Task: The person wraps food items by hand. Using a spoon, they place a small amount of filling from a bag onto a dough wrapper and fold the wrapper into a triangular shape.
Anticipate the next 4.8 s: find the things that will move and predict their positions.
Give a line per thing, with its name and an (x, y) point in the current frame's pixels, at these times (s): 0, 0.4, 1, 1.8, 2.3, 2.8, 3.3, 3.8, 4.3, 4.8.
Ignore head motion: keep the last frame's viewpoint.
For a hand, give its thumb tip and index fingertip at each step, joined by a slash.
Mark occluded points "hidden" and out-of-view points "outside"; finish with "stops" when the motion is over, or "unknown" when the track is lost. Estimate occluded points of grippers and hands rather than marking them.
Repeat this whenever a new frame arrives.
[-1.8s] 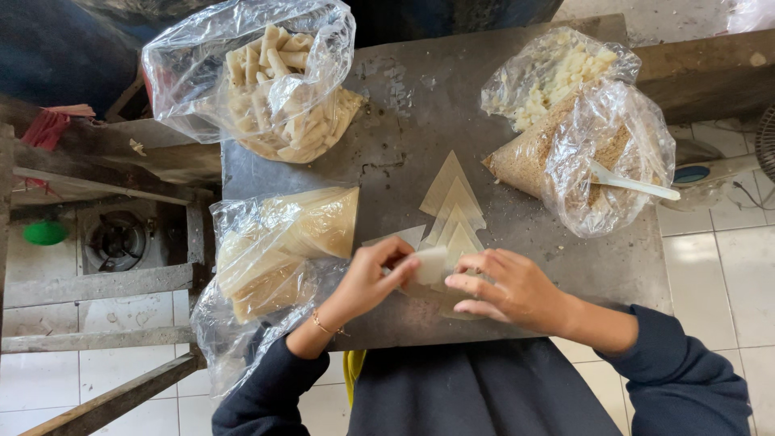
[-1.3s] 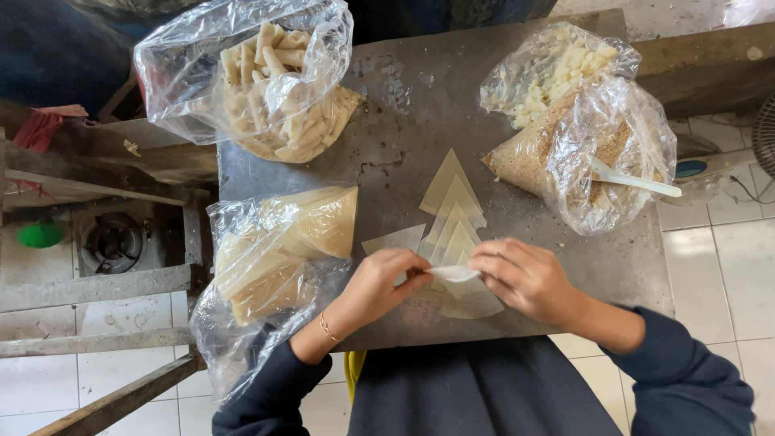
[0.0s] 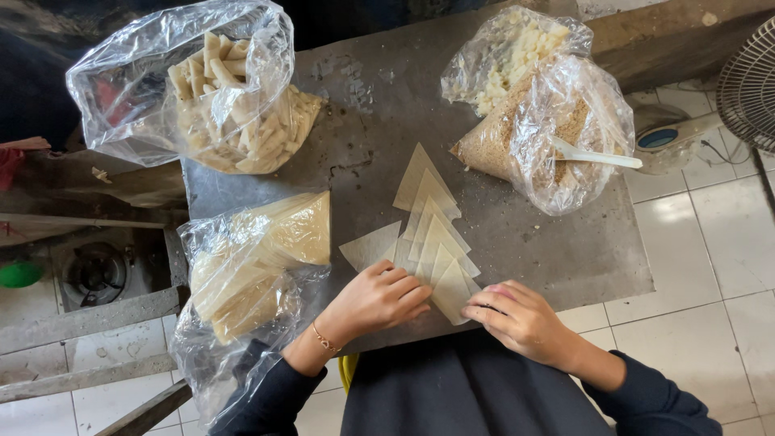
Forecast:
translucent triangular dough wrapper: (453, 293) (453, 290) (457, 293) (464, 313) stops
left hand: (424, 306)/(424, 291) (412, 289)/(409, 272) (449, 320)/(456, 308) (456, 338)/(447, 316) (420, 312)/(422, 304) (420, 314)/(422, 308) (421, 316)/(424, 312) (424, 317)/(425, 312) (427, 318)/(429, 312) (429, 318)/(431, 310)
right hand: (483, 320)/(467, 309) (486, 300)/(477, 292) (486, 309)/(478, 301) (535, 85)/(492, 75) (472, 110)/(479, 80) (477, 105)/(476, 78) (515, 68)/(504, 59) (507, 78)/(500, 81) (497, 70)/(486, 82) (488, 304)/(450, 276)

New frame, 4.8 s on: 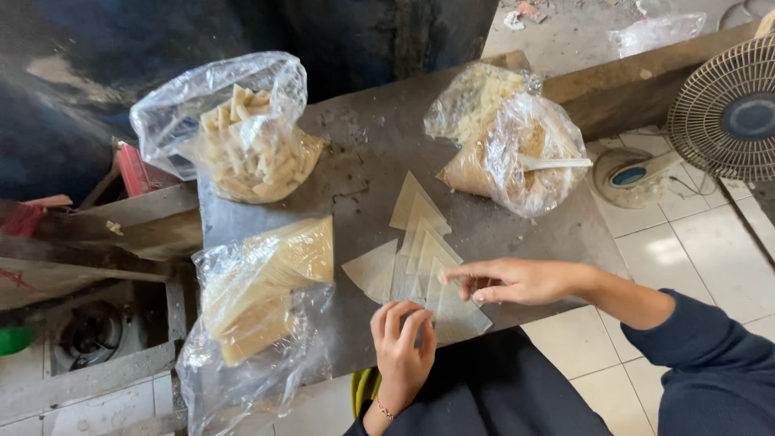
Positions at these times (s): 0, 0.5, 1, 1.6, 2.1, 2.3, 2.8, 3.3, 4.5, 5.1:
left hand: (425, 321)/(426, 311) (452, 310)/(415, 274) (453, 312)/(414, 276) (452, 312)/(412, 276) (451, 311)/(412, 277) (452, 313)/(413, 276) (453, 312)/(432, 279) (448, 309)/(431, 281) stops
right hand: (477, 300)/(440, 278) (479, 302)/(446, 288) (497, 270)/(447, 269) (479, 265)/(434, 272) (473, 244)/(429, 248) (477, 261)/(431, 263) (485, 258)/(439, 254) (463, 231)/(417, 233) (458, 237)/(423, 221) (456, 235)/(422, 218)

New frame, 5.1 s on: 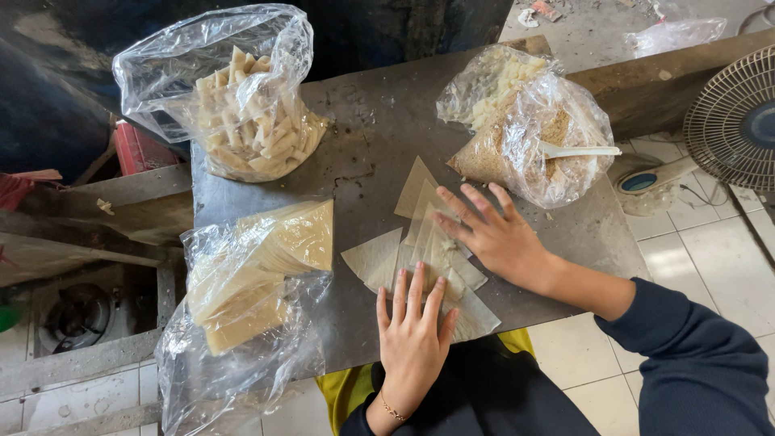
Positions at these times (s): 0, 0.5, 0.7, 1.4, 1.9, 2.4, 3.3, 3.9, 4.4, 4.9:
left hand: (453, 308)/(439, 278) (454, 309)/(439, 278) (455, 308)/(440, 278) (455, 306)/(440, 277) (447, 300)/(439, 277) (438, 297)/(435, 292) (436, 297)/(428, 281) stops
right hand: (467, 233)/(433, 212) (492, 239)/(451, 222) (490, 252)/(440, 236) (482, 236)/(433, 223) (483, 222)/(433, 204) (479, 85)/(456, 83) (479, 107)/(478, 104) (492, 109)/(480, 114) (488, 116)/(481, 125) (478, 122)/(477, 119)

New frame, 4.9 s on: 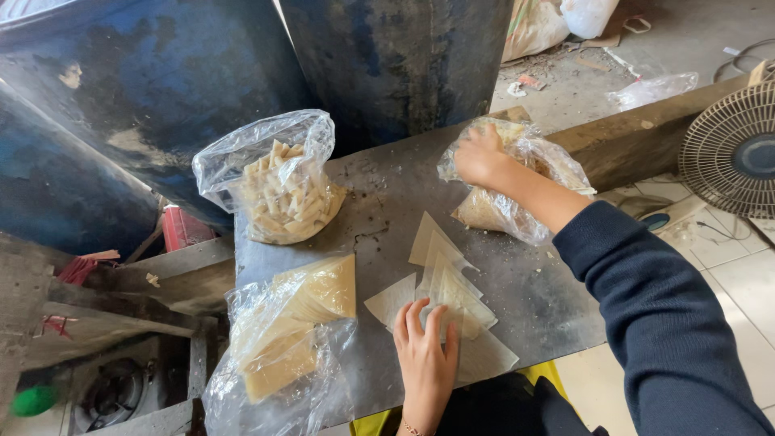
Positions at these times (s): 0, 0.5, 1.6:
right hand: (474, 170)/(473, 168) (478, 150)/(477, 148) (492, 158)/(475, 155)

